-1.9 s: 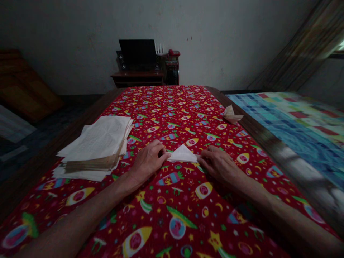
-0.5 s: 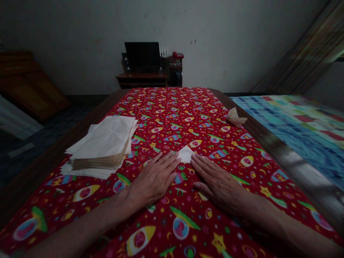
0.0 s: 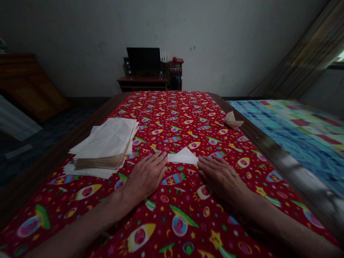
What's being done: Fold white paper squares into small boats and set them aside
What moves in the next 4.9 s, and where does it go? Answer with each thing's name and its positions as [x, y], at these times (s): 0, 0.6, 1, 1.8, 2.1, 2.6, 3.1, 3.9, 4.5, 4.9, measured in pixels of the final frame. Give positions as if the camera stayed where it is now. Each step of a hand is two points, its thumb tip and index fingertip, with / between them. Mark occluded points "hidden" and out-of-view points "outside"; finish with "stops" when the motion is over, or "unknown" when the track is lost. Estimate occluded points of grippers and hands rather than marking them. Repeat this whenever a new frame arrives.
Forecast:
folded white paper: [184, 156] [181, 155] [182, 152] [181, 149] [184, 152] [188, 157] [187, 160] [188, 165] [185, 162] [184, 160]
left hand: [165, 169]/[170, 158] [162, 163]/[168, 155] [174, 160]/[177, 161] [181, 152]/[179, 154] [180, 156]/[181, 156] [180, 156]/[180, 156] [175, 157]/[179, 153] [185, 164]/[187, 153] [184, 162]/[181, 149] [188, 157]/[183, 149]
right hand: [200, 172]/[195, 167] [191, 164]/[192, 168] [192, 163]/[189, 161] [192, 158]/[187, 153] [194, 155]/[191, 152] [195, 157]/[192, 149] [198, 159]/[194, 155] [198, 165]/[191, 159] [194, 166]/[190, 157] [191, 171]/[193, 177]

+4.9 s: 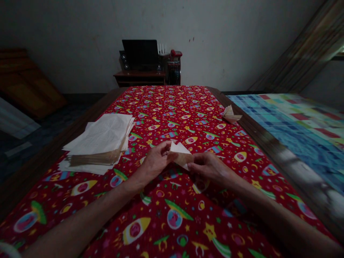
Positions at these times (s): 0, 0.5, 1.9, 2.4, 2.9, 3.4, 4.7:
left hand: [184, 153]/[179, 145] [184, 156]/[181, 150] [173, 156]/[174, 135] [165, 149]/[170, 147] [172, 151]/[167, 161] [170, 157]/[157, 162] [185, 181]/[192, 165]
right hand: [188, 166]/[189, 172] [185, 165]/[187, 167] [197, 156]/[198, 158] [191, 157]/[190, 151] [191, 152]/[187, 153] [194, 150]/[186, 141] [196, 156]/[196, 157]

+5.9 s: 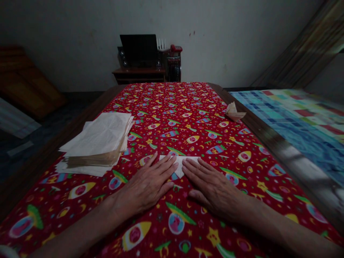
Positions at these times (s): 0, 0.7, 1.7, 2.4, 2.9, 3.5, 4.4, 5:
folded white paper: [180, 164] [180, 165] [181, 166] [179, 145] [178, 147] [180, 152] [182, 155] [185, 156]
left hand: [172, 184]/[181, 165] [165, 190]/[182, 178] [174, 160]/[170, 161] [179, 147]/[178, 148] [183, 155]/[181, 151] [180, 156]/[182, 157] [175, 158]/[177, 141] [175, 154]/[185, 143]
right hand: [190, 195]/[182, 168] [192, 193]/[179, 180] [188, 167]/[182, 153] [190, 153]/[187, 154] [186, 162]/[178, 153] [187, 159]/[179, 154] [191, 156]/[189, 158] [193, 153]/[186, 149]

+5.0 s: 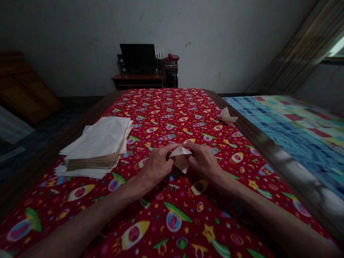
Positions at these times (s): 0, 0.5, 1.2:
folded white paper: [181, 158] [179, 160] [177, 163]
left hand: [172, 156]/[181, 146] [170, 157]/[178, 150] [170, 163]/[175, 161]
right hand: [189, 155]/[183, 151] [189, 157]/[188, 157] [186, 161]/[185, 162]

